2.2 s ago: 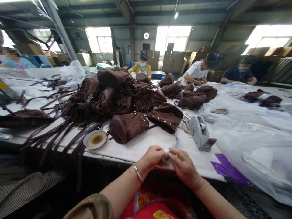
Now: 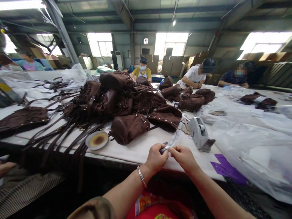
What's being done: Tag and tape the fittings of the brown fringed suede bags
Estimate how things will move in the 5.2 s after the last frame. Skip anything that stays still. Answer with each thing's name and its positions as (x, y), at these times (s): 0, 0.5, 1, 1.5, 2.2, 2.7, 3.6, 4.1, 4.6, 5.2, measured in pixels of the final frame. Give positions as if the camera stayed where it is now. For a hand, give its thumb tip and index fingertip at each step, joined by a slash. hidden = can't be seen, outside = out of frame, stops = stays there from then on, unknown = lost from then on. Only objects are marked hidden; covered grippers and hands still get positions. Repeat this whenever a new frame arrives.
coiled strap in plastic sleeve: (165, 148) (167, 150) (167, 148) (167, 148) (168, 149) (169, 151) (190, 144) (183, 141) (184, 141) (186, 141)
brown suede bag with eyelets: (166, 117) (166, 117) (166, 117) (166, 117) (166, 117) (166, 117) (166, 117) (166, 117) (179, 119) (167, 121)
brown strap with gold buckle: hidden hidden hidden hidden hidden hidden hidden (155, 126) (164, 125) (144, 159)
left hand: (168, 151)/(168, 150) (168, 155)/(171, 153) (168, 153)/(170, 150) (171, 149)/(168, 147) (171, 149)/(169, 149) (171, 154)/(171, 151) (155, 114)/(155, 116) (153, 108)/(154, 111) (169, 130)/(166, 125) (146, 147)/(147, 149)
right hand: (168, 147)/(172, 156) (169, 149)/(172, 157) (171, 153)/(172, 156) (171, 150)/(171, 153) (170, 153)/(170, 156) (171, 156)/(169, 156) (191, 150)/(197, 146) (186, 141)/(190, 137) (188, 141)/(190, 138) (189, 147)/(192, 142)

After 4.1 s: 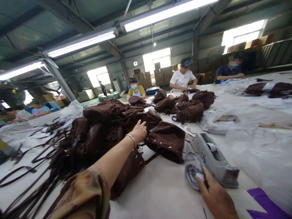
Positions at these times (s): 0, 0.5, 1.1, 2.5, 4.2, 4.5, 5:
brown suede bag with eyelets: (167, 141) (179, 144) (166, 149) (162, 150) stops
brown strap with gold buckle: (151, 159) (160, 162) outside (155, 211) (152, 198) stops
left hand: (145, 135)/(147, 138) (167, 169)/(160, 164) (142, 203)/(144, 206) (146, 213)/(148, 218) outside/(177, 217) unknown
right hand: (198, 178)/(202, 167) (200, 178)/(202, 169) (204, 190)/(207, 178) outside (166, 210)/(161, 199) outside outside/(69, 213)

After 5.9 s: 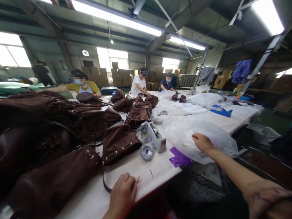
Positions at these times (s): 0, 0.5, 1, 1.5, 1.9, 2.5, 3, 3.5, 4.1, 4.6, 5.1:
brown strap with gold buckle: (109, 189) (116, 189) (123, 188) (132, 188) (123, 195) (123, 193) (118, 192) (116, 190) (120, 189) (121, 184) (118, 186)
clear plastic sleeve: hidden hidden (192, 132) (155, 156) (138, 189) (137, 191) (132, 180) (128, 178) (131, 170) (132, 170) (130, 166)
right hand: (193, 139)/(190, 140) (191, 138)/(189, 136) (194, 131)/(192, 133) (154, 168)/(153, 168) (137, 180)/(137, 177) (134, 191)/(138, 195) (132, 175)/(134, 179) (128, 179)/(130, 184) (128, 177)/(129, 176) (127, 180)/(129, 185) (123, 182)/(125, 189)

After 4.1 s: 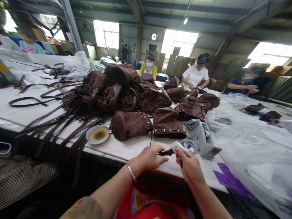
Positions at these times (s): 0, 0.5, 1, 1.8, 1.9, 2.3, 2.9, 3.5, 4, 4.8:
brown strap with gold buckle: (166, 152) (168, 150) (165, 149) (163, 146) (163, 147) (163, 148) (160, 153) (157, 153) (154, 146) (158, 148)
clear plastic sleeve: (178, 147) (179, 147) (180, 143) (174, 141) (174, 141) (172, 141) (171, 151) (186, 160) (177, 158) (168, 158)
left hand: (169, 159)/(167, 154) (169, 151)/(168, 156) (166, 155)/(167, 145) (162, 147)/(165, 149) (163, 148)/(166, 149) (165, 150)/(165, 151) (159, 156)/(161, 150) (156, 152)/(157, 154) (150, 137)/(151, 139) (152, 139)/(154, 140)
right hand: (176, 149)/(174, 150) (174, 151)/(172, 155) (171, 150)/(169, 155) (169, 151)/(171, 150) (167, 150)/(170, 148) (167, 149)/(167, 153) (167, 152)/(166, 156) (161, 153)/(160, 158) (160, 147)/(158, 151) (171, 147)/(171, 148)

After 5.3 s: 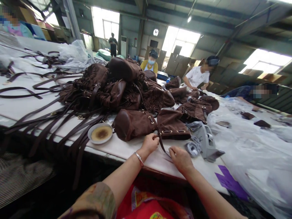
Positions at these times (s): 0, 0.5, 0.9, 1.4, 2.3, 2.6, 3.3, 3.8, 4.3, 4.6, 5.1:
brown strap with gold buckle: (163, 148) (163, 150) (162, 139) (163, 141) (172, 156) (171, 159) (173, 163) (177, 161) (173, 156) (168, 157) (169, 157)
clear plastic sleeve: (169, 156) (167, 154) (162, 139) (163, 141) (169, 152) (168, 155) (170, 159) (176, 161) (172, 157) (167, 158) (168, 159)
left hand: (158, 138)/(159, 137) (158, 137)/(159, 139) (158, 137)/(159, 139) (157, 137)/(158, 139) (159, 131)/(160, 133) (163, 132)/(163, 130) (169, 141)/(169, 139) (172, 161)/(170, 161) (172, 165)/(172, 163) (163, 153)/(163, 154) (162, 155)/(163, 156)
right hand: (171, 149)/(169, 152) (170, 149)/(169, 154) (166, 137)/(165, 141) (166, 141)/(164, 141) (182, 166)/(180, 164) (180, 170)/(179, 171) (179, 170)/(176, 171) (186, 163)/(184, 167) (175, 156)/(174, 159) (171, 155)/(170, 159) (173, 154)/(170, 153)

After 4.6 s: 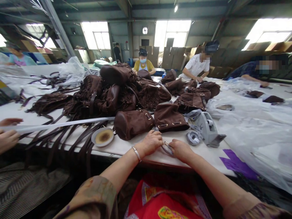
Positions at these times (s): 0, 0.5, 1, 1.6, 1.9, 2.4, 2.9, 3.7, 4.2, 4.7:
clear plastic sleeve: (167, 150) (169, 150) (169, 150) (166, 149) (164, 148) (164, 147) (165, 146) (169, 143) (168, 144) (172, 150)
left hand: (161, 145)/(162, 146) (161, 148)/(163, 149) (165, 147)/(163, 147) (161, 143)/(160, 144) (158, 144)/(155, 144) (159, 142)/(161, 143) (161, 142)/(163, 145) (169, 149)/(165, 147) (168, 149)/(165, 145) (168, 154)/(168, 155)
right hand: (170, 146)/(171, 150) (172, 146)/(170, 145) (170, 144)/(171, 148) (167, 144)/(169, 147) (165, 143)/(167, 145) (165, 141)/(164, 144) (167, 141)/(162, 143) (168, 149)/(169, 149) (171, 148)/(170, 148) (183, 142)/(183, 134)

